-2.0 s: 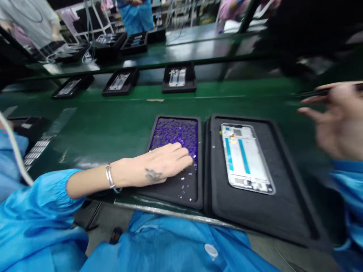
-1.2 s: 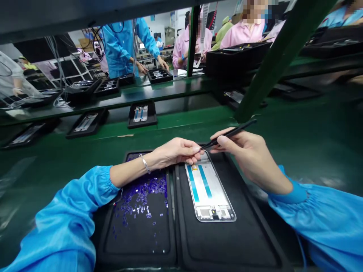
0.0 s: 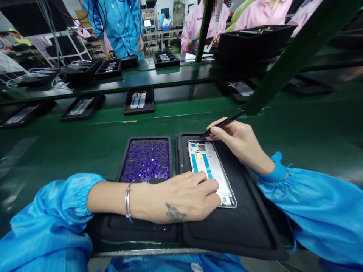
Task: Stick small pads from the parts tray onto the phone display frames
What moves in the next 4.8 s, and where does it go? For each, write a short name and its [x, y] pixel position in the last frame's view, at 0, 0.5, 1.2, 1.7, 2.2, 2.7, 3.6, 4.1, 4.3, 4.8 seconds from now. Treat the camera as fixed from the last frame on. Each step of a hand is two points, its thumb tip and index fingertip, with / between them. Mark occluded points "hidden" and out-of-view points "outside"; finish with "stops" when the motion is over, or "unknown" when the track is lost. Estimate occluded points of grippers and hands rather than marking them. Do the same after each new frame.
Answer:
black tweezers: [222, 125] [215, 132] [218, 131] [215, 129] [215, 128] [216, 128] [225, 126] [253, 113] [278, 106] [289, 107]
black foam tray with phone display frame: [220, 189] [220, 189] [220, 189] [220, 189] [220, 189] [220, 189] [220, 189] [222, 184] [205, 140] [174, 96]
small adhesive pad: [197, 140] [193, 146] [195, 144] hidden hidden hidden hidden hidden hidden hidden
left hand: [209, 202]/[204, 203] [210, 206]/[199, 208] [208, 206]/[199, 208] [206, 204]/[197, 209] [205, 202]/[196, 209] [204, 201]/[196, 209] [211, 220]/[201, 214] [198, 227]/[191, 222] [186, 170]/[184, 164] [169, 113]/[171, 107]
right hand: [209, 128]/[208, 130] [205, 136]/[203, 137] [206, 137]/[204, 136] [204, 134]/[203, 135] [204, 133]/[203, 135] [204, 132]/[204, 134] [212, 128]/[211, 130] [241, 113]/[236, 115] [262, 105]/[255, 108] [273, 106]/[260, 107]

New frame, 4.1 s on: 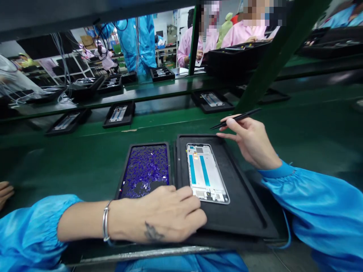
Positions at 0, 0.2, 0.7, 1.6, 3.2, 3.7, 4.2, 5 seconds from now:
black tweezers: [236, 119] [253, 112] [260, 112] [266, 115] hidden hidden hidden [225, 126]
black foam tray with phone display frame: [217, 183] [200, 144] [171, 106] [156, 107] stops
left hand: [195, 222]/[190, 218] [183, 172]/[181, 166] [167, 121]/[168, 116] [201, 116]/[201, 112] [137, 197]/[142, 198] [146, 196]/[147, 197] [157, 183]/[159, 188] [203, 136]/[198, 143]
right hand: [225, 119]/[223, 121] [240, 112]/[237, 114] [247, 112]/[240, 114] [255, 115]/[245, 116] unknown

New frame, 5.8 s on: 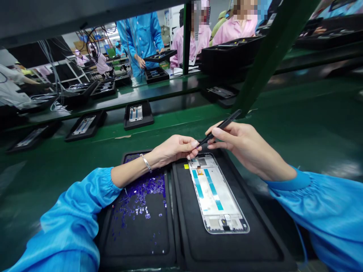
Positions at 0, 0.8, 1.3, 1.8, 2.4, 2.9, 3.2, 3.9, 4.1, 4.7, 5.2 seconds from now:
black tweezers: [220, 128] [225, 125] [213, 138] [213, 141] [215, 140] [210, 138] [210, 137] [212, 139] [216, 134] [254, 112] [265, 108]
black foam tray with phone display frame: [218, 204] [218, 204] [218, 204] [218, 204] [218, 204] [218, 204] [218, 204] [218, 204] [218, 204] [220, 197] [173, 115]
small adhesive pad: [199, 145] [203, 142] [192, 154] [192, 157] [193, 155] hidden hidden hidden hidden hidden hidden
left hand: [203, 142]/[200, 150] [218, 235]/[209, 214] [213, 225]/[208, 231] [212, 222]/[207, 233] [207, 221]/[206, 232] [211, 224]/[208, 233] [211, 223]/[208, 233] [212, 227]/[207, 234] [215, 234]/[208, 237] [205, 257]/[196, 254] [166, 132]/[165, 130]
right hand: [210, 130]/[207, 133] [212, 128]/[212, 130] [202, 143]/[202, 145] [202, 146]/[201, 147] [203, 145]/[202, 146] [201, 142]/[200, 144] [200, 141]/[200, 144] [201, 142]/[201, 144] [205, 137]/[206, 139] [240, 113]/[237, 114] [251, 109]/[245, 111]

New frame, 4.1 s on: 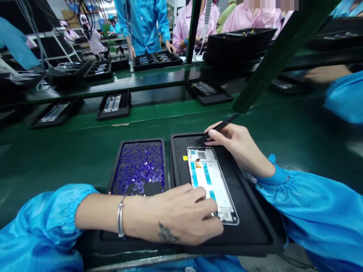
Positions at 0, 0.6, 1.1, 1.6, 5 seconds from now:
black tweezers: [218, 128] [260, 107] [272, 104] [266, 108] hidden
black foam tray with phone display frame: [216, 189] [217, 189] [174, 106] [166, 96] [129, 104]
left hand: [208, 219]/[202, 221] [198, 238]/[190, 235] [166, 123]/[165, 121] [171, 108]/[173, 101] [136, 214]/[141, 214]
right hand: [207, 130]/[206, 132] [246, 108]/[241, 109] [258, 104]/[250, 105] [253, 109]/[243, 112] unknown

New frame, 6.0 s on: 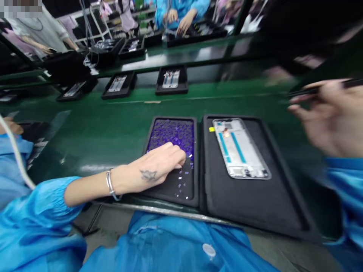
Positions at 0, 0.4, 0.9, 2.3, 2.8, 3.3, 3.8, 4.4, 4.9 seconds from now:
black tweezers: hidden [329, 86] [297, 92] [301, 89] [261, 104] [255, 108] [254, 111] [253, 106] [254, 105]
small adhesive pad: hidden [250, 108] [248, 111] [256, 109] [229, 121] [227, 125] [226, 125] hidden hidden
left hand: [179, 161]/[180, 167] [256, 109]/[245, 114] [259, 107]/[240, 120] [252, 176]/[244, 169] [231, 181]/[234, 177] [236, 181]/[233, 176] [230, 183]/[233, 177] stops

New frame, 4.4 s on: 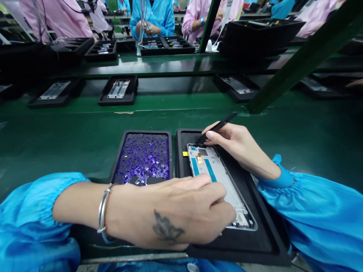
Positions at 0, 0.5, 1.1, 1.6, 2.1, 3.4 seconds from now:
black tweezers: [217, 128] [218, 127] [219, 129] [249, 117] [219, 131] [304, 117]
black foam tray with phone display frame: [224, 189] [224, 189] [224, 189] [218, 189] [218, 188] [174, 86]
left hand: [196, 229]/[199, 220] [196, 230]/[200, 220] [202, 218]/[199, 218] [209, 271]/[198, 240] [204, 246]/[194, 240] [166, 105]/[168, 98]
right hand: [206, 132]/[202, 133] [206, 131]/[204, 133] [208, 132]/[206, 134] [232, 119]/[228, 120] [210, 136]/[205, 135] [275, 119]/[261, 118]

